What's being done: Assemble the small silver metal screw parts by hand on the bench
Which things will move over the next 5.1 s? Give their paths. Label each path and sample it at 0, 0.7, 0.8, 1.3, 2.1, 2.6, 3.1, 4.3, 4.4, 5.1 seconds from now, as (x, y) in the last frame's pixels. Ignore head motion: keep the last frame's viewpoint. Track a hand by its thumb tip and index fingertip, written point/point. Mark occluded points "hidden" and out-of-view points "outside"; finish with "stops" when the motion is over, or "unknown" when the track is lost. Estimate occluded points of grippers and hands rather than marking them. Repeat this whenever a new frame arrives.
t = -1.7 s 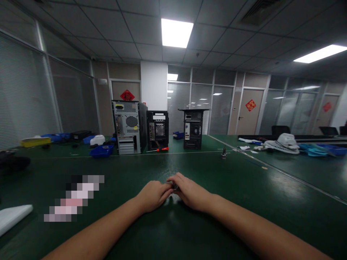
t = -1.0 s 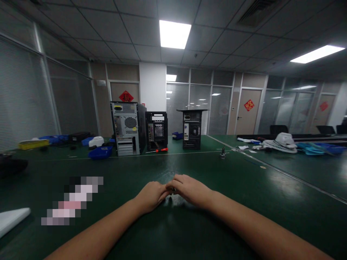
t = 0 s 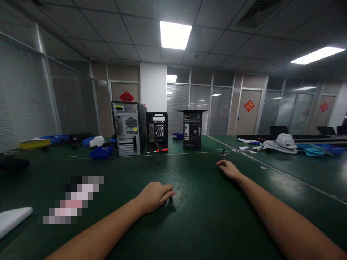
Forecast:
small silver cylindrical metal part: (209, 167) (224, 166) (224, 166) (224, 168) (215, 168) (179, 189) (184, 183) (179, 189) (179, 189) (219, 165)
right hand: (221, 166)/(217, 164) (225, 164)/(223, 161) (225, 164)/(222, 162) (224, 164)/(223, 164) (215, 170)/(211, 163) (181, 197)/(171, 178) (184, 182)/(176, 174) (175, 203)/(169, 188) (175, 202)/(169, 188) (216, 164)/(214, 161)

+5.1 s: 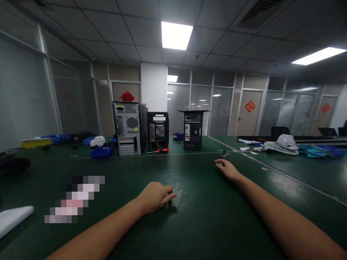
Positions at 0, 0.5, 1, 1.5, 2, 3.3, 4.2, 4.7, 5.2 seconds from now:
small silver cylindrical metal part: (220, 165) (220, 167) (221, 169) (221, 169) (221, 169) (219, 168) (178, 190) (180, 192) (179, 187)
left hand: (175, 195)/(168, 198) (175, 195)/(169, 197) (175, 195)/(169, 197) (175, 195)/(169, 197) (175, 195)/(168, 197) (174, 195)/(169, 196) (174, 194)/(171, 192) stops
right hand: (217, 164)/(214, 162) (217, 166)/(215, 164) (219, 161)/(218, 159) (222, 163)/(219, 161) (222, 163)/(220, 161) (219, 172)/(217, 163) (180, 197)/(172, 184) (181, 199)/(169, 181) (177, 192)/(172, 181)

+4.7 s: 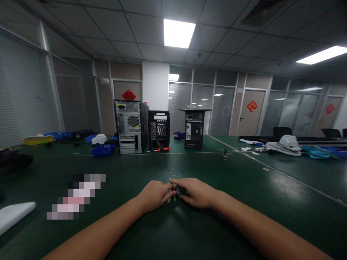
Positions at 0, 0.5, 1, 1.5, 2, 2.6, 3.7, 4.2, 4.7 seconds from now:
small silver cylindrical metal part: (181, 191) (180, 186) (179, 189) hidden hidden (228, 169) stops
right hand: (182, 198)/(170, 180) (178, 191)/(173, 179) (176, 192)/(172, 188) (212, 164)/(211, 164) (222, 163)/(220, 161) (233, 162)/(232, 160) (228, 166)/(225, 164) (229, 165)/(229, 166) (227, 167)/(228, 167)

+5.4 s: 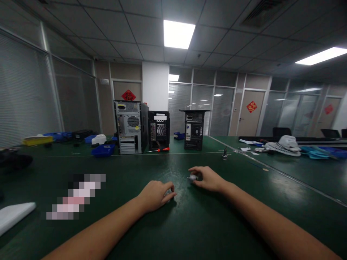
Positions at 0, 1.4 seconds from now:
small silver cylindrical metal part: (193, 177) (178, 190)
right hand: (195, 183)/(188, 171) (182, 191)/(173, 181)

